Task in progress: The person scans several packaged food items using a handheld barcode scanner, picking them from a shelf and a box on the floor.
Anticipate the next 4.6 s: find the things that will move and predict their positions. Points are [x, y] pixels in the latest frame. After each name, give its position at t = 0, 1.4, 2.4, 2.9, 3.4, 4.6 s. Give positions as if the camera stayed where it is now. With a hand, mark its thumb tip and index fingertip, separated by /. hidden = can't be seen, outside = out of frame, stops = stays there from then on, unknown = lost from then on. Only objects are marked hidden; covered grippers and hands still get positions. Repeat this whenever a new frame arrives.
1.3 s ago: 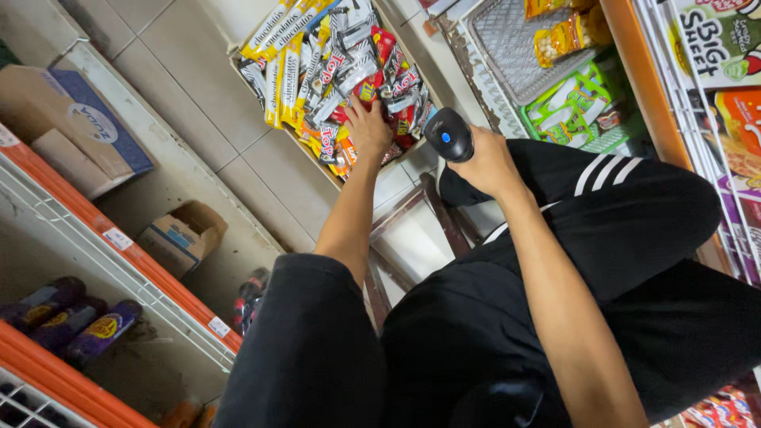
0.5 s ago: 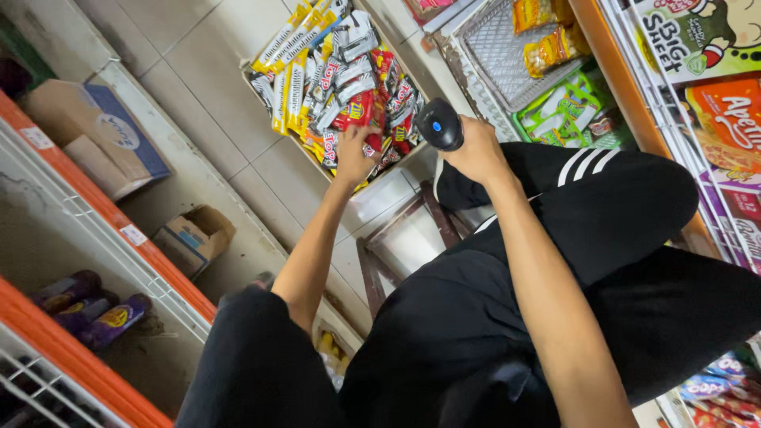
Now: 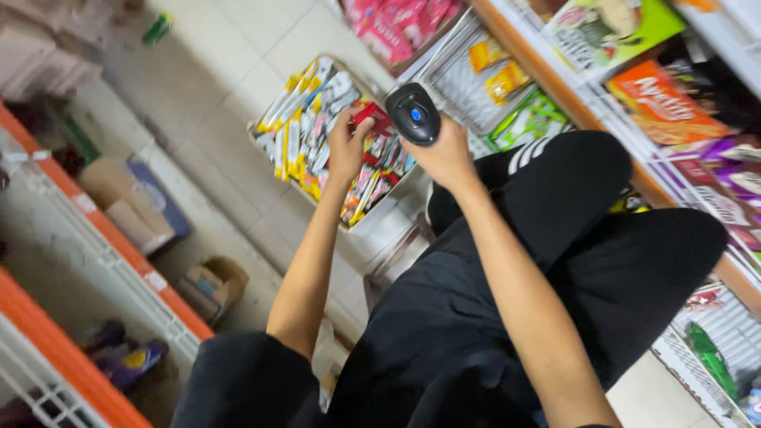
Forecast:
black handheld barcode scanner: [414, 115] [717, 295] outside outside outside [501, 139]
red Zitz snack packet: [371, 119] [713, 197] outside outside hidden hidden
left hand: [371, 121]/[363, 112] [724, 221]/[736, 186] outside outside outside [550, 325]/[573, 320]
right hand: [403, 139]/[416, 122] [667, 283]/[665, 284] outside outside outside [473, 154]/[479, 149]

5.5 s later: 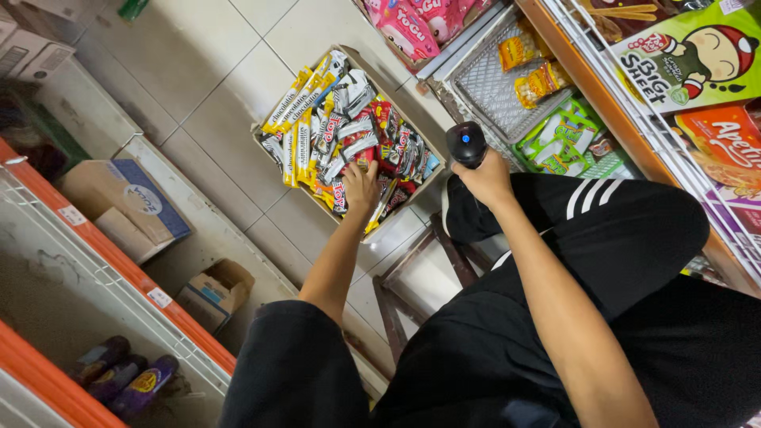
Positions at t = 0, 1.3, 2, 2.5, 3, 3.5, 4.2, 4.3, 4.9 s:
black handheld barcode scanner: [466, 144] [446, 168] [578, 129] outside outside outside [745, 186] [684, 165] [512, 78]
red Zitz snack packet: [364, 157] [396, 152] [499, 145] outside outside outside stops
left hand: [375, 180]/[372, 161] [393, 190]/[389, 174] [462, 191]/[472, 170] outside outside outside [676, 88]/[670, 91] [610, 83]/[606, 90] [441, 64]/[451, 83]
right hand: [455, 165]/[464, 155] [455, 182]/[452, 166] [532, 143]/[546, 134] outside outside outside [661, 223]/[685, 199] [624, 198]/[632, 181] [487, 130]/[499, 99]

